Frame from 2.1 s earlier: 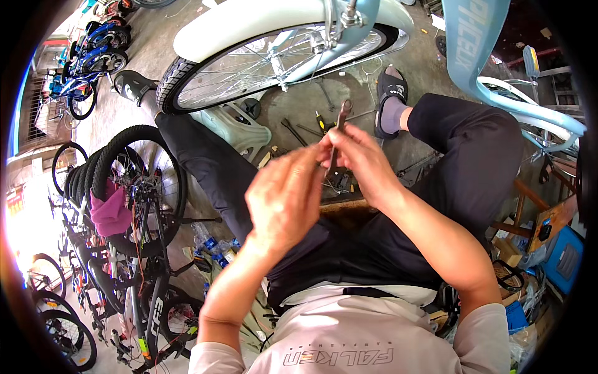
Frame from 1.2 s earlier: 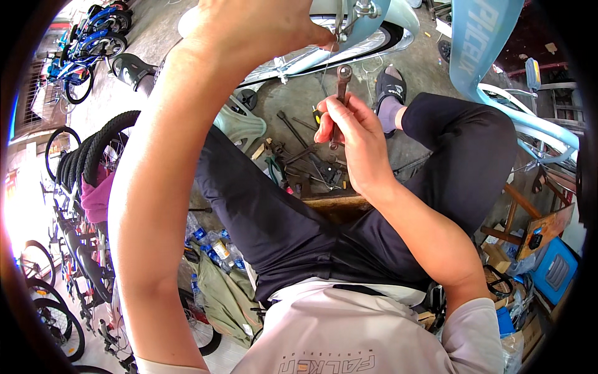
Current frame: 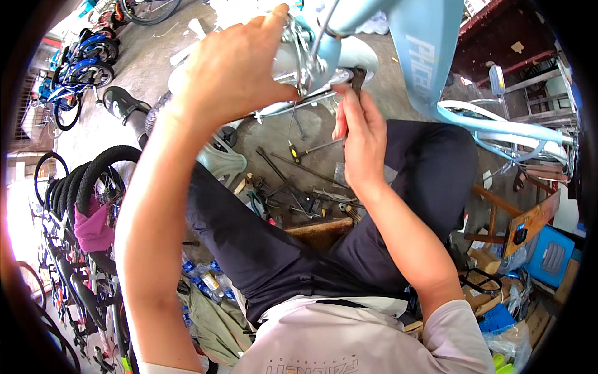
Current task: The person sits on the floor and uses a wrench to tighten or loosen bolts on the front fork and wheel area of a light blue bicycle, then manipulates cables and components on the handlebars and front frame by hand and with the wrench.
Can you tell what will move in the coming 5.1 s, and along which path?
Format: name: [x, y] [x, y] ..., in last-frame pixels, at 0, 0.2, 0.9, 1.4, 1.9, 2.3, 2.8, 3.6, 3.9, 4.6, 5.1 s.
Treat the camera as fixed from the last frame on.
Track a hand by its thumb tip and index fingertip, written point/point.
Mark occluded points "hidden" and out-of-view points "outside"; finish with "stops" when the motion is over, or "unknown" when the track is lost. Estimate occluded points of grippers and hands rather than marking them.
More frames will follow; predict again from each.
dark offset ring wrench: [351, 101] [360, 87] [356, 94] [364, 106] [393, 100] [368, 98] [359, 70] [339, 72] [359, 138] [342, 74] [326, 68]
light blue bicycle: [327, 51] [325, 54] [325, 54] [321, 39] [312, 50] [293, 48] [298, 45] [295, 47] [298, 48] [303, 47] [293, 49]
left hand: [286, 84]/[289, 8] [291, 82]/[289, 8] [165, 108]/[153, 97] [182, 20]/[177, 19] [229, 23]/outside [240, 33]/outside [254, 41]/outside [244, 41]/outside [249, 41]/[269, 0] [251, 34]/outside [251, 46]/[271, 6]
right hand: [349, 94]/[332, 92] [363, 72]/[353, 69] [348, 81]/[337, 80] [382, 78]/[354, 87] [396, 110]/[391, 93] [366, 105]/[365, 94] [354, 73]/[358, 45] [328, 85]/[344, 52] [354, 129]/[345, 115] [337, 89]/[347, 58] [320, 83]/[342, 47]

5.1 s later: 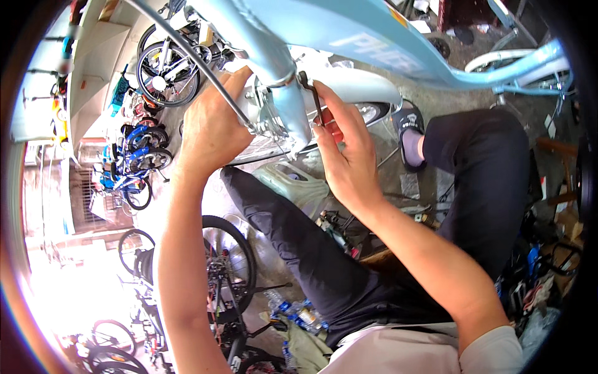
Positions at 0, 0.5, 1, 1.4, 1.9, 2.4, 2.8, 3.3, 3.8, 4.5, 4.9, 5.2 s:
dark offset ring wrench: [320, 114] [320, 112] [323, 109] [350, 101] [324, 108] [339, 102] [333, 123] [321, 110] [351, 116] [318, 111] [317, 112] [322, 121]
left hand: [253, 121]/[248, 79] [256, 119]/[250, 69] [272, 145]/[255, 69] [271, 141]/[250, 67] [273, 144]/[255, 68] [273, 139]/[252, 66] [274, 140]/[251, 66] [274, 142]/[255, 71] [268, 141]/[251, 71] [272, 150]/[250, 76] [266, 151]/[247, 79] [268, 149]/[250, 74]
right hand: [322, 129]/[321, 87] [320, 122]/[315, 89] [323, 119]/[316, 97] [341, 104]/[334, 79] [319, 115]/[316, 72] [334, 104]/[325, 73] [318, 111]/[310, 108] [319, 113]/[311, 75] [329, 98]/[318, 106] [318, 116]/[307, 78] [318, 115]/[304, 80] [316, 113]/[303, 96]

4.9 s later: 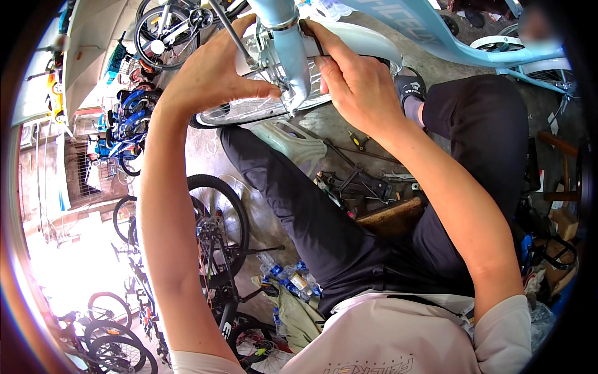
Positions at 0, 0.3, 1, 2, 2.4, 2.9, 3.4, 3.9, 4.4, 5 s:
dark offset ring wrench: [323, 56] [328, 63] [328, 56] [326, 59] [328, 58] [345, 67] [322, 57] [328, 57] [340, 70] [324, 56]
right hand: [324, 59]/[312, 26] [322, 54]/[310, 39] [325, 56]/[313, 26] [320, 66]/[314, 28] [329, 60]/[317, 23] [329, 41]/[318, 52] [318, 61]/[313, 33] [324, 55]/[310, 31] [324, 44]/[306, 49] [321, 57]/[317, 26]

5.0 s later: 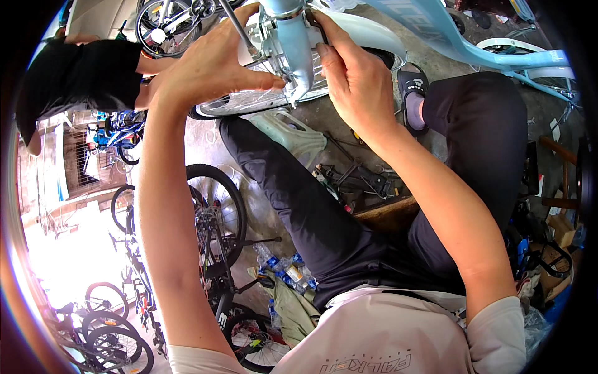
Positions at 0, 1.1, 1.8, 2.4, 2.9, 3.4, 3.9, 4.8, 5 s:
dark offset ring wrench: [327, 49] [329, 48] [348, 67] [379, 44] [349, 42] [351, 62] [350, 64] [367, 64] [376, 58]
light blue bicycle: [295, 45] [297, 44] [332, 7] [358, 12] [346, 10] [363, 18] [362, 24] [360, 17] [360, 15]
left hand: [274, 83]/[255, 10] [275, 81]/[258, 13] [277, 93]/[258, 16] [284, 80]/[268, 10] [282, 83]/[264, 21] [291, 78]/[274, 11] stops
right hand: [324, 50]/[321, 18] [325, 51]/[320, 26] [329, 37]/[318, 16] [350, 16]/[332, 21] [342, 40]/[343, 9] [343, 47]/[341, 14] [344, 45]/[342, 17] [350, 41]/[340, 19] [349, 34]/[339, 24]

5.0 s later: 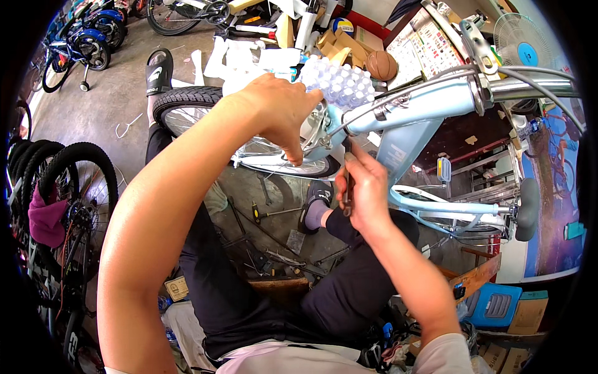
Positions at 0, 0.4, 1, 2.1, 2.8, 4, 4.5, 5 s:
dark offset ring wrench: [349, 178] [354, 167] [326, 166] [287, 228] [288, 224] [279, 204] stops
light blue bicycle: [333, 131] [334, 129] [328, 131] [313, 143] [324, 136] stops
left hand: [289, 158]/[307, 100] [287, 155]/[306, 97] [285, 151]/[304, 94] [286, 117]/[286, 61] [234, 201]/[229, 194] [246, 219]/[239, 212] [252, 223]/[244, 217] [255, 218]/[249, 212]
right hand: [348, 155]/[338, 140] [352, 160]/[353, 140] [329, 153]/[341, 130] [292, 226]/[291, 227] [296, 227]/[290, 224] [320, 260]/[320, 267] [326, 261]/[323, 264] [316, 259]/[319, 260]

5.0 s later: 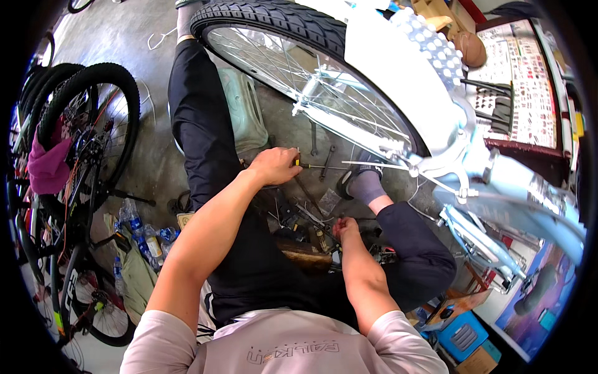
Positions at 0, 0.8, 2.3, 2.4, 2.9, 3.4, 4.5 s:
small open-end wrench: hidden [344, 206] [399, 192] [399, 190] [397, 187] [419, 204] [440, 230]
light blue bicycle: [462, 164] [462, 164] [454, 138] stops
left hand: [298, 171]/[293, 161] [296, 175]/[292, 163] [383, 127]/[450, 76] [387, 126]/[451, 77] [389, 127]/[425, 87] [394, 125]/[432, 85] [397, 133]/[410, 95]
right hand: [341, 219]/[344, 221] [336, 206]/[344, 204] [397, 194]/[390, 174] [398, 192]/[390, 171] [394, 189]/[388, 169] [420, 200]/[411, 189] [449, 219]/[445, 222]

